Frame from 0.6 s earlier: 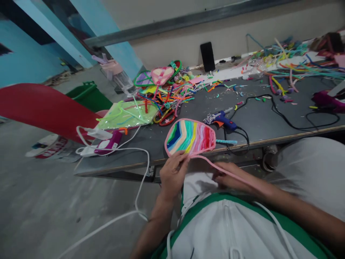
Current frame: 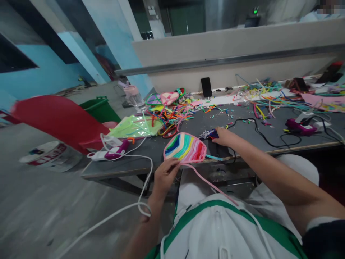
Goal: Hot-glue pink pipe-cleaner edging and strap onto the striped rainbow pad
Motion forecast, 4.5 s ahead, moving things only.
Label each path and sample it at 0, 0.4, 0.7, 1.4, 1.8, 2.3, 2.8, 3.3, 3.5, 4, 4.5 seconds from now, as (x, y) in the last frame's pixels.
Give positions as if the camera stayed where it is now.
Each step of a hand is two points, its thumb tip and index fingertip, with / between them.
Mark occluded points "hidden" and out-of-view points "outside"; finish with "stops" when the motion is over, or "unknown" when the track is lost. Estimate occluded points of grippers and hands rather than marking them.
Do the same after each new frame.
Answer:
rainbow striped pipe-cleaner pad: (185, 148) (189, 144) (191, 132) (210, 114) (208, 109) (210, 113) (211, 114) (212, 118) (213, 118) stops
long pink pipe cleaner: (211, 185) (215, 181) (215, 165) (205, 138) (213, 137) (217, 139) (216, 147) (223, 151) (230, 147) (230, 144) (234, 142)
blue hot glue gun: (212, 134) (225, 126) (244, 107) (235, 94) (232, 100) (226, 104) (226, 105) (227, 109) (227, 108) (228, 100) (228, 101)
left hand: (179, 165)/(180, 163) (181, 159)/(182, 157) (184, 142)/(185, 140) (199, 116)/(199, 115) (199, 117)/(200, 116) (203, 121)/(204, 120) (202, 123)/(204, 121) (204, 127)/(206, 126) (205, 127)/(207, 125) (206, 125)/(209, 121) (206, 126)/(211, 121)
right hand: (213, 140)/(214, 131) (226, 133)/(228, 125) (239, 109)/(240, 110) (235, 101)/(232, 102) (231, 104)/(228, 105) (224, 110)/(226, 111) (225, 110)/(227, 111) (228, 111)/(225, 112) (228, 111)/(224, 113) (229, 106)/(226, 108) (230, 105)/(225, 108)

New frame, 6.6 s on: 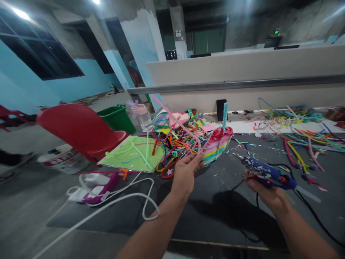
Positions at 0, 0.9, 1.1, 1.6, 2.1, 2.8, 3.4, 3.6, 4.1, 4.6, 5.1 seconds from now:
rainbow striped pipe-cleaner pad: (216, 146) (233, 197) (234, 200) (234, 199) (235, 199) (236, 202) (237, 206) (236, 207) (235, 208) stops
long pink pipe cleaner: (178, 122) (261, 134) (293, 152) (287, 142) (284, 142) (292, 146) (305, 159) (305, 157) (321, 173) (325, 172) (326, 178)
blue hot glue gun: hidden outside (282, 253) (274, 246) (276, 249) (279, 248) (288, 254) (291, 256) outside (289, 258) (292, 258)
left hand: (202, 156)/(201, 154) (214, 202)/(214, 196) (218, 203)/(218, 198) (217, 201)/(218, 198) (217, 203)/(219, 198) (217, 206)/(218, 201) (216, 209)/(218, 204) (214, 210)/(217, 204) stops

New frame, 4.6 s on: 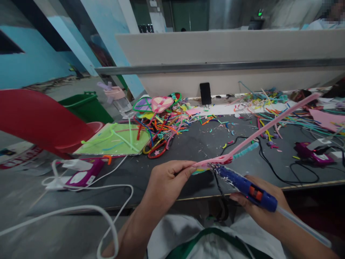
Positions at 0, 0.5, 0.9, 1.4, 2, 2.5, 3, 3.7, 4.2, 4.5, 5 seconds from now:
long pink pipe cleaner: (270, 125) (270, 129) (268, 129) (266, 131) (272, 133) (271, 137) (269, 137) (265, 135) stops
blue hot glue gun: (245, 187) (247, 187) (250, 186) (255, 186) (253, 188) (254, 188) (255, 187) (259, 187) (254, 187) (255, 187) (258, 187)
right hand: (233, 193)/(241, 194) (234, 194)/(244, 195) (237, 192)/(245, 195) (239, 191)/(247, 195) (238, 193)/(249, 197) (240, 193)/(249, 197) (240, 193)/(251, 198) (245, 193)/(253, 196) (240, 193)/(251, 198) (241, 193)/(253, 198) (245, 192)/(253, 195)

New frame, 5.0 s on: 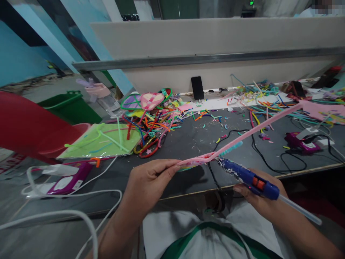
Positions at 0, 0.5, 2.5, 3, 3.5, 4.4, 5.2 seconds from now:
rainbow striped pipe-cleaner pad: (195, 161) (194, 161) (181, 152) (179, 158) (179, 159) (179, 160) (184, 160)
long pink pipe cleaner: (254, 129) (249, 128) (221, 109) (224, 114) (223, 114) (220, 118) (223, 158)
blue hot glue gun: (249, 178) (258, 174) (209, 154) stops
left hand: (178, 166)/(181, 163) (176, 164)/(180, 161) (171, 154)/(173, 152) (171, 158)/(174, 154) (173, 160)/(177, 155) (173, 163)/(176, 159) (176, 175)/(178, 171)
right hand: (236, 185)/(244, 187) (240, 183)/(245, 184) (198, 161)/(187, 160) (191, 147)/(186, 155) (195, 149)/(192, 155) (195, 153)/(196, 161) (214, 168)/(205, 171)

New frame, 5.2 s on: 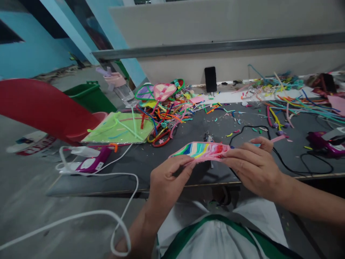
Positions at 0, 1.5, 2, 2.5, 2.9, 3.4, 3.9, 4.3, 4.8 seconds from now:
rainbow striped pipe-cleaner pad: (199, 151) (195, 150) (195, 150) (194, 150) (189, 150) stops
long pink pipe cleaner: (243, 152) (228, 157) (225, 158) (225, 156) (218, 159) (211, 161) stops
left hand: (192, 164)/(193, 161) (192, 170)/(196, 166) (192, 170)/(195, 166) (192, 170)/(196, 166) (185, 172)/(190, 167) (180, 174)/(184, 167) (182, 170)/(183, 171) (190, 169)/(187, 170) (196, 169)/(195, 167)
right hand: (232, 161)/(222, 163) (225, 158)/(223, 163) (221, 156)/(222, 160) (220, 156)/(221, 158) (214, 161)/(209, 162) (207, 165)/(204, 166) stops

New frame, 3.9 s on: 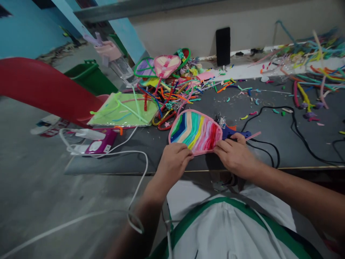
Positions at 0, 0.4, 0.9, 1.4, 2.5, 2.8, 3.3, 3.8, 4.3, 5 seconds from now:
rainbow striped pipe-cleaner pad: (195, 133) (196, 132) (196, 132) (197, 132) (196, 134) (196, 134) (196, 132) (193, 133) (191, 131) (209, 142)
long pink pipe cleaner: (224, 147) (225, 146) (226, 146) (225, 145) (224, 145) (224, 144) (227, 144) (224, 140) (226, 128) (196, 125)
left hand: (192, 155)/(192, 156) (200, 154)/(197, 155) (207, 155)/(206, 152) (204, 153)/(206, 152) (185, 157)/(187, 153) (189, 156)/(189, 153) (209, 152)/(208, 149) (189, 153)/(191, 142) (204, 152)/(205, 143) (187, 134)/(193, 128)
right hand: (219, 151)/(215, 151) (219, 151)/(215, 152) (219, 151)/(217, 153) (218, 146)/(218, 150) (220, 146)/(217, 154) (221, 145)/(219, 152) (217, 146)/(215, 154) (220, 145)/(217, 153) (217, 139)/(216, 143) (201, 121)/(207, 125)

